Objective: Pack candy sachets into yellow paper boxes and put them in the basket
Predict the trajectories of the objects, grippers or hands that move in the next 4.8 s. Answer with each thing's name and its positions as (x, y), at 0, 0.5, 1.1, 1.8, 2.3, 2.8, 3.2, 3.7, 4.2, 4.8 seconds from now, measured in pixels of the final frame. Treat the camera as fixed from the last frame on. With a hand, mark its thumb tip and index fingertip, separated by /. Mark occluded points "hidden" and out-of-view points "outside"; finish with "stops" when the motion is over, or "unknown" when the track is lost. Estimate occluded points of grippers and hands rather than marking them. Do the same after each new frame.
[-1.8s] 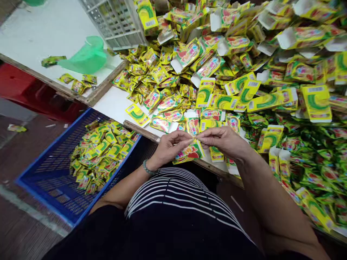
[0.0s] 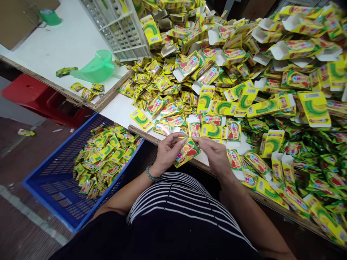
yellow paper box: (187, 152) (188, 154) (163, 152) hidden hidden hidden hidden hidden hidden hidden
yellow paper box: (194, 129) (194, 129) (194, 129) (183, 134) (170, 132) (180, 145) (191, 150) (206, 148) (204, 146) (196, 149)
yellow candy sachets: hidden hidden hidden hidden hidden (203, 129) (203, 143) hidden hidden hidden
green candy sachet: hidden hidden hidden hidden hidden hidden hidden hidden (247, 129) (212, 138)
left hand: (187, 141)/(187, 136) (190, 144)/(191, 140) (164, 140)/(165, 135) (188, 133)/(183, 124) (175, 127)/(170, 123) (185, 139)/(184, 132) (195, 143)/(194, 140) (210, 141)/(206, 140) (207, 139)/(202, 138) (200, 142)/(199, 141)
right hand: (197, 142)/(189, 140) (196, 144)/(195, 142) (172, 147)/(168, 140) (188, 122)/(186, 117) (194, 105)/(190, 106) (205, 129)/(204, 122) (207, 139)/(198, 140) (255, 133)/(251, 130) (244, 129)/(240, 126) (208, 139)/(208, 138)

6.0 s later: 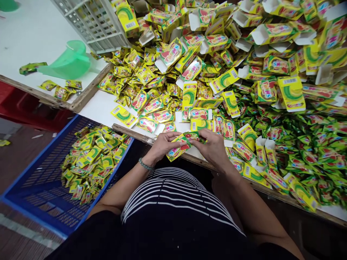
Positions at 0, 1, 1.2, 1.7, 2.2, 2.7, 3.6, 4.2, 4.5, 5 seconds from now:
green candy sachet: hidden hidden hidden hidden hidden hidden hidden (215, 142) (225, 135) (213, 130)
left hand: (187, 145)/(187, 137) (187, 141)/(183, 135) (181, 134)/(176, 125) (181, 135)/(176, 128) (185, 140)/(179, 132) (182, 137)/(178, 130) (110, 125)/(103, 118) (172, 107)/(170, 106) (170, 103)/(171, 104) (188, 124)/(186, 126)
right hand: (190, 139)/(197, 144) (187, 137)/(189, 132) (191, 135)/(195, 128) (186, 136)/(186, 127) (186, 140)/(184, 136) (186, 141)/(182, 132) (211, 139)/(210, 131) (216, 140)/(216, 133) (223, 133)/(225, 130) (209, 131)/(214, 128)

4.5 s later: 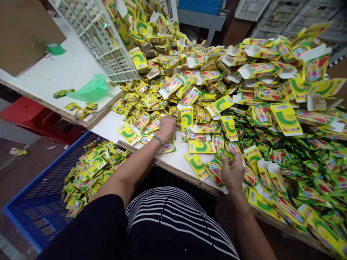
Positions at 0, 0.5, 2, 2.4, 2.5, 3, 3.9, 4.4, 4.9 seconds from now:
yellow paper box: (197, 166) (197, 166) (197, 166) (205, 171) (207, 171) (204, 170) (197, 166) (194, 168) (191, 170)
green candy sachet: (225, 155) (212, 150) (206, 158) (226, 172) (227, 169) (235, 165) (212, 152) (209, 156) (207, 159)
yellow candy sachets: hidden (189, 147) (197, 157) (216, 164) (219, 162) (222, 160) (204, 155) (202, 155) hidden
left hand: (172, 123)/(174, 123) (188, 143)/(186, 145) (202, 162)/(195, 155) (200, 171)/(207, 166) (201, 170)/(208, 169) (202, 160)/(207, 161) (203, 168)/(201, 156) (202, 167)/(201, 158) (202, 169)/(201, 163)
right hand: (223, 154)/(226, 150) (208, 152)/(214, 149) (200, 160)/(200, 156) (221, 171)/(224, 172) (224, 170)/(227, 171) (230, 166)/(230, 163) (206, 153)/(206, 147) (202, 157)/(203, 153) (201, 159)/(202, 159)

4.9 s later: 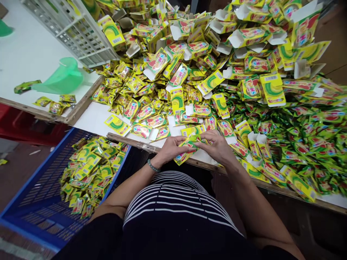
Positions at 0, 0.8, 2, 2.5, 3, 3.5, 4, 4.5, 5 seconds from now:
green candy sachet: hidden hidden hidden hidden hidden (230, 122) (194, 148) (194, 144) (197, 143)
yellow candy sachets: hidden hidden hidden hidden hidden hidden (167, 112) (181, 143) (189, 143)
left hand: (196, 150)/(194, 145) (193, 143)/(188, 133) (186, 141)/(182, 133) (183, 140)/(180, 132) (112, 133)/(108, 131) (157, 109)/(156, 108) (171, 111)/(170, 112) (184, 143)/(184, 139) (192, 142)/(191, 145)
right hand: (194, 141)/(195, 141) (192, 138)/(191, 134) (191, 140)/(188, 141) (185, 145)/(181, 138) (230, 114)/(227, 105) (226, 119)/(228, 123) (192, 142)/(196, 148) (195, 143)/(196, 140) (193, 147)/(199, 135)

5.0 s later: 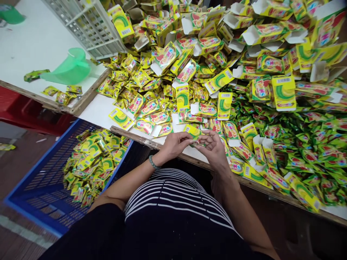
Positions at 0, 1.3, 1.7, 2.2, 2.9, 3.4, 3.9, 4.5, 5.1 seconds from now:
yellow paper box: (192, 131) (192, 131) (192, 131) (192, 131) (192, 131) (192, 131) (192, 131) (199, 131) (193, 141)
green candy sachet: (200, 141) (195, 141) (194, 142) (194, 139) (200, 148) (202, 148) (205, 148) (219, 142) (211, 130)
yellow candy sachets: (191, 140) (189, 138) (188, 137) (188, 136) (183, 137) (191, 139) (198, 147) (213, 142) (202, 131)
left hand: (195, 140)/(194, 143) (195, 142)/(189, 137) (194, 141)/(189, 135) (192, 146)/(192, 135) (187, 140)/(184, 134) (196, 140)/(189, 136) (200, 144)/(197, 139) (201, 134)/(203, 127) (200, 143)/(198, 137)
right hand: (196, 145)/(203, 134) (196, 138)/(196, 139) (194, 142)/(195, 147) (194, 143)/(194, 135) (196, 148)/(202, 150) unknown

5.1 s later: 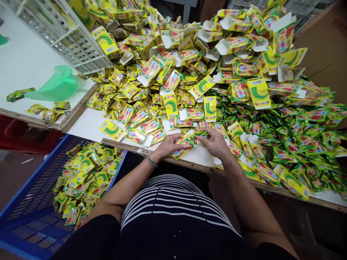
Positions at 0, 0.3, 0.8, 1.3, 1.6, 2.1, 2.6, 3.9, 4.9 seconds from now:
yellow paper box: (183, 147) (182, 147) (180, 149) (178, 152) (177, 146) (178, 150) (178, 151) hidden hidden
green candy sachet: (200, 134) (192, 132) (187, 137) hidden hidden hidden hidden hidden hidden
left hand: (190, 147)/(190, 141) (192, 148)/(189, 140) (191, 148)/(187, 141) (189, 147)/(183, 141) (186, 141)/(178, 130) (186, 143)/(176, 134) (186, 147)/(184, 135) (153, 114)/(153, 116) (181, 133)/(173, 131)
right hand: (195, 134)/(195, 131) (189, 134)/(188, 129) (189, 136)/(187, 135) (186, 140)/(184, 131) (188, 141)/(187, 137) (186, 141)/(184, 141) (188, 142)/(186, 141) (181, 132)/(177, 127) (215, 125)/(216, 122)

